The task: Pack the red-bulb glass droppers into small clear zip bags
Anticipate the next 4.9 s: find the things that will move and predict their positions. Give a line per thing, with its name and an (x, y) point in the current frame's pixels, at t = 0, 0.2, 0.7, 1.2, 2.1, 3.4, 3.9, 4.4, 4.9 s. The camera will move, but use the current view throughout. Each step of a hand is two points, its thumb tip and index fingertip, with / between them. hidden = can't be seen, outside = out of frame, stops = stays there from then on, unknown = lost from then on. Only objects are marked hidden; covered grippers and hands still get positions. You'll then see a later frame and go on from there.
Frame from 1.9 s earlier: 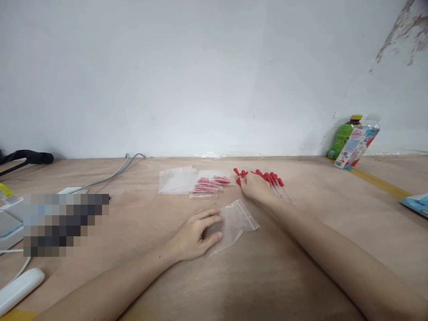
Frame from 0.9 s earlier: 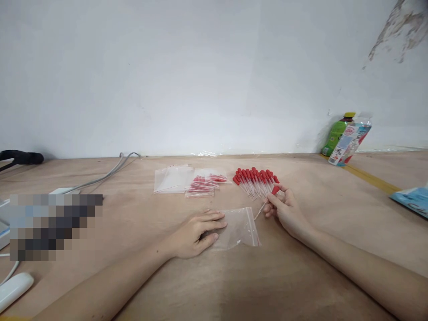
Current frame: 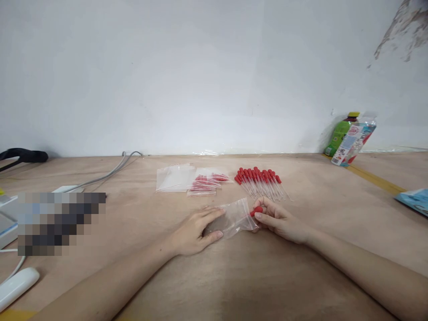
red-bulb glass dropper: (246, 218) (249, 215) (239, 217) (237, 227) stops
red-bulb glass dropper: hidden hidden hidden hidden (253, 176) (250, 218) (236, 223) stops
left hand: (222, 235)/(228, 212) (222, 236)/(229, 212) (222, 236)/(229, 216) (221, 234)/(228, 220) (216, 230)/(226, 219) (216, 230)/(227, 213) (217, 230)/(227, 215) (216, 228)/(215, 226) (217, 230)/(227, 218)
right hand: (259, 214)/(257, 211) (259, 211)/(260, 210) (252, 217)/(253, 216) (251, 222)/(255, 221) (245, 168)/(246, 169) (263, 222)/(265, 219) (251, 218)/(255, 224) (257, 183)/(256, 184) (246, 170)/(246, 172)

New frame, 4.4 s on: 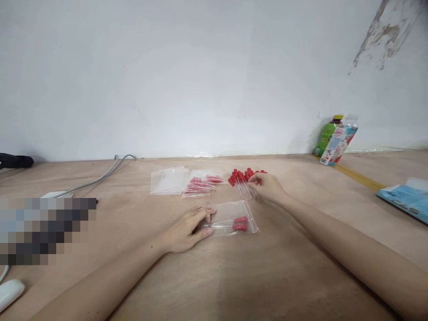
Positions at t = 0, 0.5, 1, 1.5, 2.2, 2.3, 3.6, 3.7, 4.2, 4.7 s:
red-bulb glass dropper: hidden (244, 179) (262, 198) (243, 210) (228, 220) stops
red-bulb glass dropper: hidden hidden hidden hidden hidden hidden (245, 207) (242, 211) (227, 215) (226, 216)
left hand: (211, 229)/(210, 228) (212, 232)/(221, 219) (212, 232)/(222, 219) (212, 232)/(222, 216) stops
right hand: (250, 184)/(249, 185) (240, 172)/(240, 173) (269, 180)/(274, 183) (258, 205)/(262, 204) (249, 209)/(246, 211) (252, 191)/(251, 192) (259, 200)/(262, 200) (254, 208)/(257, 207) (241, 209)/(246, 213) (248, 180)/(249, 175)

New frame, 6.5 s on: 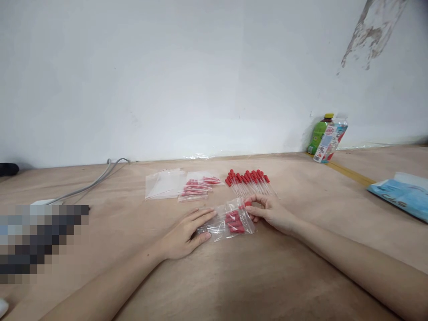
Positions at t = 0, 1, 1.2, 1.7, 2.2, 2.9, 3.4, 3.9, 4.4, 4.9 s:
clear zip bag: (226, 220) (226, 222) (232, 216) (223, 169) (208, 180) stops
clear zip bag: hidden hidden hidden (162, 184) (155, 184) (153, 177) (227, 224) stops
red-bulb glass dropper: (227, 231) (227, 231) (236, 226) hidden hidden hidden hidden hidden hidden hidden
red-bulb glass dropper: (226, 226) (226, 226) (234, 221) hidden hidden hidden hidden hidden hidden hidden
red-bulb glass dropper: (224, 221) (224, 221) (232, 217) hidden hidden hidden hidden hidden hidden hidden
red-bulb glass dropper: (237, 209) (228, 209) (227, 209) hidden hidden hidden hidden hidden hidden hidden
red-bulb glass dropper: hidden hidden hidden hidden hidden hidden (234, 180) (242, 189) (254, 204) (241, 218)
left hand: (209, 234)/(218, 213) (209, 236)/(219, 216) (198, 215)/(202, 200) (176, 198)/(177, 187) (168, 193)/(168, 189) (150, 185)/(152, 178) (208, 248)/(220, 229) (208, 240)/(218, 221) (210, 241)/(219, 218) (210, 241)/(220, 217)

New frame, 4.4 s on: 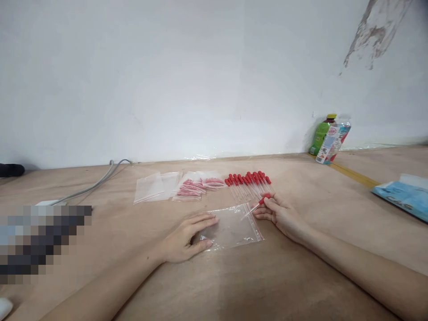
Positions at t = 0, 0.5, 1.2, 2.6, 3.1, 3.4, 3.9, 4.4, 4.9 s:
red-bulb glass dropper: (255, 207) (242, 221) (231, 228) (235, 235) stops
red-bulb glass dropper: hidden hidden hidden (268, 199) (256, 214) (248, 221) (233, 228) stops
right hand: (262, 198)/(264, 198) (257, 224)/(253, 220) (246, 227)/(241, 229) (273, 180)/(275, 184) (266, 197)/(268, 202) (263, 218)/(262, 214) (247, 226)/(247, 230) (236, 187)/(236, 187) (234, 188)/(235, 182)

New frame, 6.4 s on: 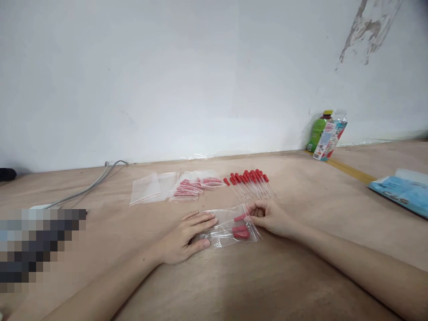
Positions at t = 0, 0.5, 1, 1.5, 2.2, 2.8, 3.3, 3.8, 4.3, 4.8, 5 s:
red-bulb glass dropper: (233, 190) (233, 190) (231, 188) (265, 198) (232, 218) (228, 222) stops
red-bulb glass dropper: hidden hidden hidden hidden hidden hidden (243, 182) (250, 180) (260, 197) (247, 210) (243, 214)
right hand: (244, 220)/(246, 219) (245, 196)/(245, 197) (232, 187)/(229, 182) (262, 195)/(270, 184) (244, 212)/(244, 213) (250, 215)/(245, 216) (238, 183)/(237, 181) (247, 180)/(250, 166) (257, 191)/(265, 185) (260, 201)/(260, 201) (256, 217)/(252, 211)

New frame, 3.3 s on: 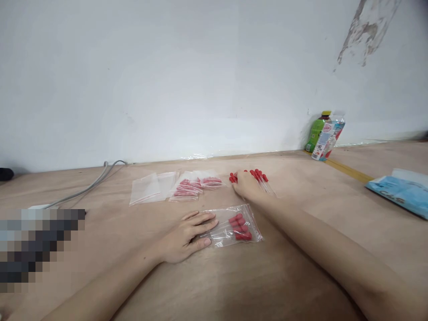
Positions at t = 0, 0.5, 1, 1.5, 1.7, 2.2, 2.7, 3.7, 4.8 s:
clear zip bag: (231, 226) (233, 226) (232, 226) (232, 225) (232, 226) (231, 224) (231, 225) (213, 179) (216, 180)
clear zip bag: hidden hidden hidden hidden hidden (146, 189) (146, 189) (144, 187) (206, 216)
red-bulb glass dropper: (243, 182) (250, 180) (260, 196) (246, 209) (243, 214) (231, 216) (226, 218) hidden hidden
right hand: (237, 183)/(236, 181) (246, 180)/(250, 166) (257, 191)/(265, 185) (259, 201)/(259, 201) (255, 216)/(252, 211) (242, 210)/(246, 211) (243, 206)/(243, 207) (223, 178)/(219, 177) (238, 178)/(240, 180)

